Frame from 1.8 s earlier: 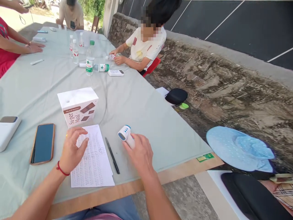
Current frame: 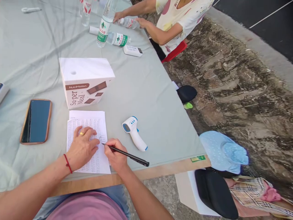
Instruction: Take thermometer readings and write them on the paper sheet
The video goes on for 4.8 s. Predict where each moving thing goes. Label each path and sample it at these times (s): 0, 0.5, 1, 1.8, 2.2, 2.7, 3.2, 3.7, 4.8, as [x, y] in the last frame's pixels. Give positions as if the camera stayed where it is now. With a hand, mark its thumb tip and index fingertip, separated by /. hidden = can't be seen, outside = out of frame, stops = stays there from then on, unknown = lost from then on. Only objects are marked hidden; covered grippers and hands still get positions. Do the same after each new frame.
white and blue infrared thermometer: [135, 133] [135, 133] [135, 133] [135, 133] [135, 133] [135, 133] [135, 133] [128, 126] [107, 116]
black pen: [126, 154] [122, 154] [122, 154] [126, 154] [124, 154] [124, 155] [115, 150] [114, 160] [114, 160]
white and brown Super Meal box: [86, 82] [86, 82] [86, 82] [86, 82] [86, 82] [86, 82] [86, 82] [81, 80] [90, 104]
left hand: [96, 144]/[98, 145] [95, 144]/[98, 144] [95, 144]/[98, 145] [95, 144]/[98, 144] [95, 144]/[98, 144] [95, 144]/[97, 144] [94, 145]/[96, 142] [80, 99]/[68, 83] [82, 110]/[80, 101]
right hand: [106, 146]/[107, 148] [105, 145]/[104, 149] [105, 146]/[105, 149] [107, 146]/[107, 149] [106, 146]/[107, 149] [106, 145]/[107, 149] [117, 137]/[108, 130] [125, 132]/[129, 125] [100, 118]/[98, 126]

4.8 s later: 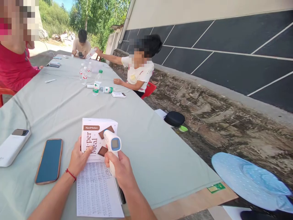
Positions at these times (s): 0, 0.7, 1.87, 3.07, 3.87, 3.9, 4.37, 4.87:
white and blue infrared thermometer: [113, 149] [112, 150] [139, 154] [144, 161] stops
black pen: [122, 195] [122, 195] [122, 195] [138, 190] [135, 192] stops
white and brown Super Meal box: [98, 140] [99, 140] [87, 121] [94, 119] stops
left hand: [92, 145]/[89, 137] [93, 146]/[90, 138] [81, 139]/[71, 127] [108, 181]/[110, 176] stops
right hand: [107, 151]/[107, 159] [107, 153]/[107, 161] [139, 160]/[141, 154] [125, 182]/[117, 174] [117, 184]/[117, 187] stops

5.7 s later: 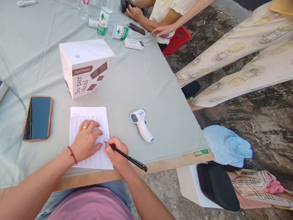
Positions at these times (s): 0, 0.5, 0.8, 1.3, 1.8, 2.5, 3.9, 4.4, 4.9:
white and blue infrared thermometer: [141, 125] [141, 125] [141, 125] [141, 125] [141, 125] [134, 119] [96, 122] [113, 125] [151, 137]
black pen: [126, 156] [127, 155] [129, 155] [131, 157] [108, 130] stops
white and brown Super Meal box: [86, 68] [86, 68] [86, 68] [86, 68] [86, 68] [84, 82] [84, 90] [77, 74] [70, 56]
left hand: [99, 142]/[101, 136] [99, 142]/[101, 136] [99, 142]/[101, 136] [99, 141]/[101, 136] [91, 128]/[91, 122] [72, 91]/[70, 88] [72, 105]/[71, 97] unknown
right hand: [108, 144]/[108, 147] [108, 144]/[108, 147] [110, 144]/[110, 147] [113, 141]/[112, 143] [125, 127]/[116, 119] [129, 122]/[125, 124] [90, 126]/[88, 128] [101, 130]/[101, 133] [137, 137]/[128, 132]

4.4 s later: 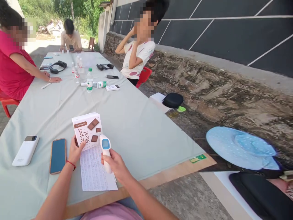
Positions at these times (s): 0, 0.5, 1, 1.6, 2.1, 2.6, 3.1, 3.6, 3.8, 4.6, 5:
white and blue infrared thermometer: [106, 151] [131, 155] [130, 149] [132, 158] stops
black pen: [113, 156] [113, 156] [113, 156] [120, 157] [120, 156] [122, 156] [121, 163] [119, 160] [124, 159] [120, 156] [119, 157]
white and brown Super Meal box: [84, 124] [80, 117] [82, 123] stops
right hand: [102, 155]/[103, 157] [126, 156]/[123, 154] [131, 155]/[132, 148] [118, 159]/[120, 161] [112, 156]/[111, 153] [117, 157]/[114, 157] [121, 178]/[116, 154] [117, 158]/[112, 154] [112, 156]/[114, 157] [108, 157]/[108, 158] [107, 157]/[108, 158]

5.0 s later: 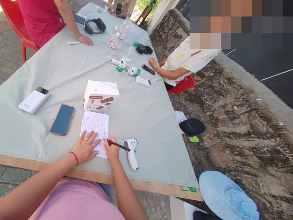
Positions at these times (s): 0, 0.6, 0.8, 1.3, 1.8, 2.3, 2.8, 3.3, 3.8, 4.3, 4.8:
black pen: [117, 145] [119, 145] [117, 145] [118, 145] [118, 145] [119, 145] [122, 149] [104, 143] [101, 143] [101, 146] [104, 145]
white and brown Super Meal box: [101, 96] [101, 96] [101, 96] [101, 96] [101, 96] [101, 96] [101, 96] [101, 96] [102, 93] [108, 117] [99, 109]
right hand: [105, 140]/[105, 141] [106, 140]/[106, 141] [106, 140]/[106, 141] [106, 141]/[106, 142] [107, 140]/[107, 141] [107, 140]/[107, 141] [111, 140]/[110, 139] [98, 134]/[97, 130] [92, 137]/[96, 130] [93, 136]/[98, 123] [98, 136]/[98, 129]

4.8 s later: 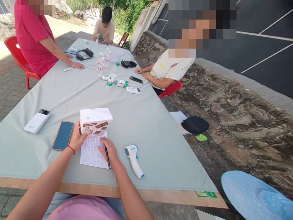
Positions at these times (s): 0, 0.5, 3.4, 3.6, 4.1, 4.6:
white and blue infrared thermometer: [134, 160] [133, 154] [104, 144] [117, 148] [136, 147] [136, 155]
black pen: [107, 157] [132, 159] hidden [111, 147] [111, 147] [113, 152]
right hand: [99, 147]/[99, 141] [132, 158]/[135, 155] [101, 144]/[100, 147] [114, 148]/[113, 150] [133, 153]/[137, 147] [114, 153]/[115, 154]

